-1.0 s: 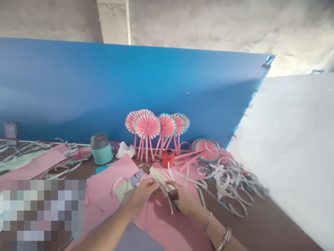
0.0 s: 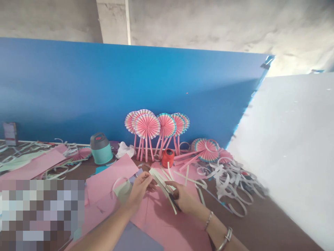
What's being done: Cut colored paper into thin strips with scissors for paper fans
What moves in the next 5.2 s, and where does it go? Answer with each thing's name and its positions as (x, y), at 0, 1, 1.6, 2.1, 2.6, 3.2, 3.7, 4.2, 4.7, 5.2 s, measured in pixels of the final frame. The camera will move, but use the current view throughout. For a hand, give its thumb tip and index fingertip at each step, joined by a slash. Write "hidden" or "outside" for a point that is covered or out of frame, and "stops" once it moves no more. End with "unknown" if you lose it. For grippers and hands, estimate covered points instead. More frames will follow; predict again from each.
black-handled scissors: (171, 196) (169, 194) (172, 193) (181, 182) (172, 190) (179, 182) (185, 178) (180, 186) (179, 187) (181, 181)
pale green paper piece: (159, 179) (160, 182) (161, 184) (150, 179) (157, 184) (160, 181) (164, 183) (168, 192) (168, 194) (156, 188)
left hand: (155, 176)/(152, 180) (159, 179)/(155, 183) (157, 178)/(154, 183) (144, 172)/(143, 174) (153, 177)/(151, 179) (153, 177)/(152, 180) (153, 182)/(155, 175) (163, 193)/(164, 193) (163, 199)/(164, 206) (159, 183)/(159, 188)
right hand: (173, 203)/(164, 185) (171, 203)/(164, 184) (170, 196)/(167, 182) (175, 184)/(178, 175) (165, 195)/(168, 188) (173, 187)/(175, 180) (178, 181)/(180, 174) (177, 192)/(175, 180) (176, 192)/(173, 181) (173, 181)/(175, 176)

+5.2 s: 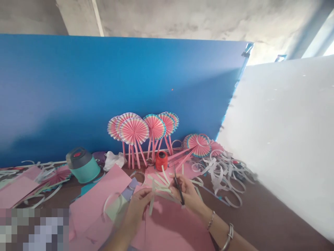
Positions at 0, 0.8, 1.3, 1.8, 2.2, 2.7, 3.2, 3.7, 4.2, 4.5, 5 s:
black-handled scissors: (178, 186) (163, 199) (161, 204) stops
pale green paper piece: (152, 197) (140, 182) (140, 183) (141, 183) (140, 183) (140, 183) (140, 183) (140, 183) (140, 183) (142, 184) (143, 184)
left hand: (155, 192)/(156, 197) (139, 183)/(138, 186) (140, 183)/(139, 188) (141, 182)/(140, 189) (141, 182)/(140, 189) (140, 182)/(139, 189) (140, 182)/(139, 188) (140, 182)/(139, 188) (140, 183)/(139, 188) (142, 183)/(141, 189) (145, 185)/(144, 191)
right hand: (170, 189)/(171, 182) (157, 211)/(159, 203) (156, 218)/(159, 211) (155, 218)/(158, 211) (156, 217)/(159, 210) (156, 216)/(159, 210) (157, 216)/(159, 211) stops

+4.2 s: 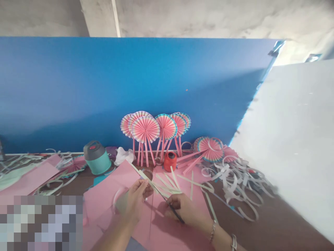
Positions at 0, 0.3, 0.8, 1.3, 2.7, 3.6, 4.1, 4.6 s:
pale green paper piece: (148, 181) (150, 182) (152, 183) (153, 182) (153, 182) (156, 186) stops
left hand: (148, 181)/(147, 186) (151, 181)/(149, 187) (153, 184)/(152, 189) (156, 185)/(155, 191) (152, 183)/(151, 189) (156, 185)/(154, 192) stops
right hand: (167, 216)/(166, 212) (166, 217)/(166, 211) (165, 215)/(165, 210) (167, 213)/(167, 209) (166, 212)/(166, 211) (161, 213)/(167, 211) stops

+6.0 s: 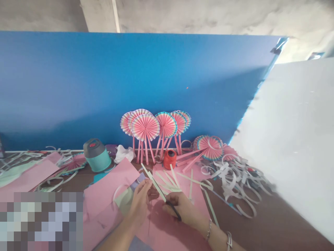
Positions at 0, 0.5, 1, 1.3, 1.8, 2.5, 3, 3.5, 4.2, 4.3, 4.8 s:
black-handled scissors: (169, 203) (168, 203) (167, 202) (167, 201) (167, 200) (174, 195) (175, 196) (176, 197) (176, 198) (176, 198) (183, 185)
pale green paper piece: (155, 183) (156, 185) (156, 186) (156, 186) (157, 186) (147, 180) (151, 178) (149, 196) (148, 199) (148, 200) (152, 196)
left hand: (153, 181)/(153, 188) (155, 183)/(153, 190) (158, 185)/(154, 192) (158, 184)/(154, 192) (160, 186)/(155, 193) (149, 179)/(149, 179) (152, 180)/(150, 187) (157, 187)/(153, 193) stops
right hand: (163, 208)/(168, 209) (161, 211)/(165, 208) (160, 211)/(165, 206) (159, 210)/(165, 206) (159, 209)/(164, 205) (168, 205)/(169, 197) (170, 209)/(169, 200) (172, 208)/(170, 203) (172, 207)/(171, 204) (172, 208)/(171, 204) (178, 188)/(181, 183)

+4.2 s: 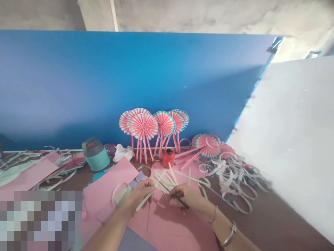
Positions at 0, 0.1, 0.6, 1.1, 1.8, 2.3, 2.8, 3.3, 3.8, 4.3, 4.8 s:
black-handled scissors: (174, 195) (174, 195) (181, 182) (185, 176) (187, 174) (186, 175) (188, 172) (189, 169) (193, 163) (191, 166) (180, 179)
pale green paper piece: (147, 197) (147, 197) (150, 194) (159, 190) (160, 187) hidden hidden hidden hidden hidden hidden
lavender paper sheet: (134, 241) (134, 241) (134, 241) (134, 241) (134, 241) (134, 241) (134, 241) (134, 241) (145, 239) (158, 237) (162, 191)
left hand: (156, 186)/(153, 192) (156, 186)/(153, 191) (157, 185)/(153, 190) (158, 184)/(151, 186) (160, 192)/(159, 190) (165, 205)/(169, 199) (165, 204)/(170, 196) outside unknown
right hand: (170, 204)/(169, 201) (170, 205)/(169, 201) (176, 185)/(179, 181) (187, 179)/(186, 177) (189, 179)/(188, 175) (187, 179)/(185, 175) (188, 174)/(186, 170) (189, 170)/(188, 166) (193, 168)/(193, 161) (190, 168)/(191, 162) (177, 189)/(176, 181)

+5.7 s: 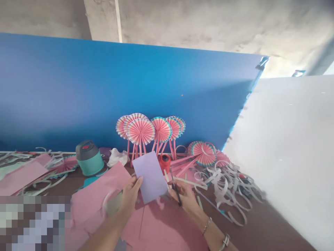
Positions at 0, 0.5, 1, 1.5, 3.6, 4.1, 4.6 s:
black-handled scissors: (174, 188) (170, 196) (169, 197) (169, 197) stops
lavender paper sheet: (150, 177) (141, 171) (141, 171) (142, 171) stops
left hand: (144, 177)/(145, 178) (136, 174)/(136, 180) stops
right hand: (167, 191)/(169, 186) (162, 203)/(163, 196) (162, 204)/(162, 198) (161, 203)/(162, 199) (162, 202)/(161, 198) stops

